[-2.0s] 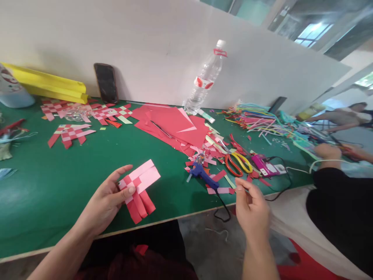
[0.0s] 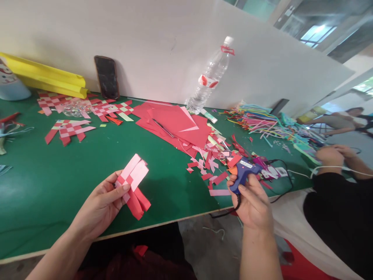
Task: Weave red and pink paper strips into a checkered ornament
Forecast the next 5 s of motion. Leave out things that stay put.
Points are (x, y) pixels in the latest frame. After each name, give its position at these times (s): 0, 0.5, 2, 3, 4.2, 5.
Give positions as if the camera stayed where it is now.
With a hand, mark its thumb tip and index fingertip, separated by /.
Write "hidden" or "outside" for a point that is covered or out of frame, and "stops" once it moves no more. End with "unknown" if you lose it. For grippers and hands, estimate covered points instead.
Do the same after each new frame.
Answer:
red and pink woven paper piece: (132, 185) (137, 184) (126, 140) (126, 139) (135, 147) (134, 142)
blue hot glue gun: (243, 173) (240, 166) (220, 164) stops
left hand: (132, 184)/(131, 173) (134, 182)/(132, 173) (123, 139)/(123, 141) (127, 140)/(126, 139) (135, 146)/(133, 145) (133, 144)/(130, 143)
right hand: (239, 184)/(239, 171) (234, 179)/(240, 162) (159, 135)/(158, 144) (165, 127)/(162, 135) (144, 143)/(145, 147) (159, 133)/(157, 138)

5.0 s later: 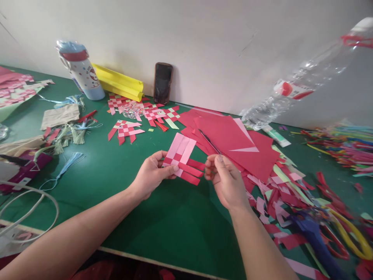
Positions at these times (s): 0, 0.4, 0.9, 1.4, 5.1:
red and pink woven paper piece: (182, 161) (182, 163) (185, 178) (185, 201) (186, 201)
scissors with red and yellow handles: (336, 230) (336, 230) (336, 230) (336, 230) outside
left hand: (182, 165)/(176, 160) (186, 169)/(179, 162) (185, 176)/(180, 167) (182, 174)/(180, 164) (177, 192)/(176, 185)
right hand: (213, 157)/(206, 160) (190, 172)/(193, 171) (233, 152)/(229, 159) (222, 162)/(216, 184) (324, 226)/outside

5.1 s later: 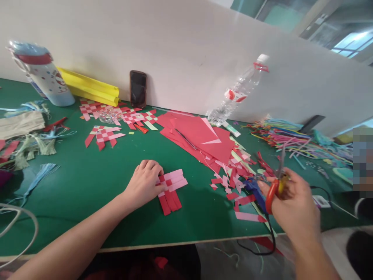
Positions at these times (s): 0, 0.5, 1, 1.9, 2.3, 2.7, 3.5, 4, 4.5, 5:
red and pink woven paper piece: (170, 189) (163, 171) (162, 178) (167, 171) (168, 169) (172, 175) (170, 170) (170, 169) (170, 170) (165, 180)
scissors with red and yellow handles: (277, 185) (197, 176) (190, 175) stops
left hand: (163, 183)/(161, 177) (161, 165)/(155, 159) (166, 168)/(162, 162) (170, 175)/(165, 160) (168, 176)/(164, 158) (169, 185)/(169, 162) (167, 180)/(166, 158) (166, 179)/(166, 157) (166, 179)/(166, 157) (168, 171)/(163, 158)
right hand: (257, 182)/(278, 168) (199, 178)/(198, 164) (190, 152)/(188, 142) (179, 159)/(181, 168) (176, 163)/(179, 169) (176, 163)/(176, 170) (174, 171)/(171, 170) (173, 173)/(176, 176) (171, 176)/(176, 179) (184, 163)/(175, 165)

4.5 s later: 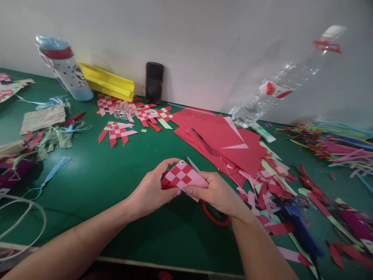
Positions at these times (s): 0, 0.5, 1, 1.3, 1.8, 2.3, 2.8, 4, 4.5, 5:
red and pink woven paper piece: (183, 179) (176, 191) (177, 183) (174, 179) (176, 185) (174, 181) (175, 182) (184, 182) stops
left hand: (178, 189)/(179, 162) (180, 182)/(176, 163) (180, 175)/(174, 167) (177, 172)/(170, 166) (179, 172)/(171, 181) (177, 170)/(168, 179) (178, 174)/(172, 183) (176, 177)/(170, 151) (181, 178)/(175, 153) (178, 183)/(178, 167)
right hand: (184, 187)/(189, 190) (202, 175)/(189, 174) (221, 156)/(214, 156) (196, 170)/(196, 177) (201, 166)/(198, 178) (201, 165)/(200, 173) (195, 171)/(195, 176) (194, 174)/(192, 168) (190, 175)/(190, 184) (208, 161)/(209, 155)

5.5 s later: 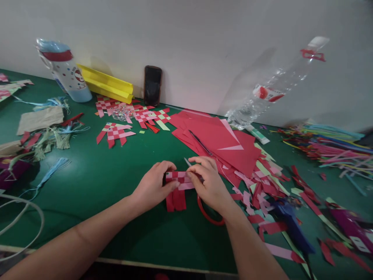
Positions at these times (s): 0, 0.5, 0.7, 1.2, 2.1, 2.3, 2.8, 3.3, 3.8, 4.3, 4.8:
red and pink woven paper piece: (178, 187) (182, 187) (181, 192) (181, 193) (179, 188) (181, 191) (178, 185) (170, 170) (160, 159) (156, 149) (156, 150)
scissors with red and yellow handles: (205, 199) (205, 199) (205, 199) (205, 199) (205, 199) (205, 199) (205, 199) (207, 193) (223, 184) (184, 173) (183, 174)
left hand: (175, 181)/(175, 172) (177, 172)/(176, 176) (180, 177)/(179, 179) (178, 176)/(171, 184) (181, 177)/(171, 180) (182, 187)/(177, 183) (178, 174)/(172, 177) (168, 167)/(165, 164) (160, 155)/(156, 150) (153, 147)/(147, 141) (155, 147)/(149, 145)
right hand: (190, 172)/(187, 175) (197, 168)/(194, 170) (189, 177)/(187, 178) (190, 176)/(186, 181) (192, 173)/(191, 176) (189, 179)/(192, 184) (218, 176)/(217, 169) (212, 200)/(211, 185) (214, 191)/(218, 161) (180, 183)/(185, 161) (181, 185)/(185, 162)

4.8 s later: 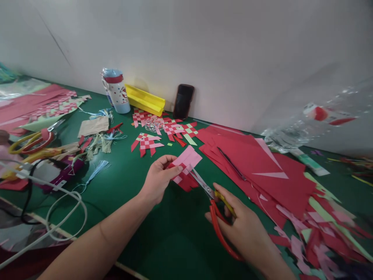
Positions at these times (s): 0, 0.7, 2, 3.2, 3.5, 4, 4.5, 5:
red and pink woven paper piece: (186, 168) (185, 173) (185, 173) (187, 173) (187, 173) (187, 174) (187, 176) (187, 177)
right hand: (209, 211)/(213, 184) (209, 215)/(211, 187) (213, 213)/(210, 188) (209, 214)/(209, 189) (210, 216)/(209, 190) (211, 215)/(209, 189) stops

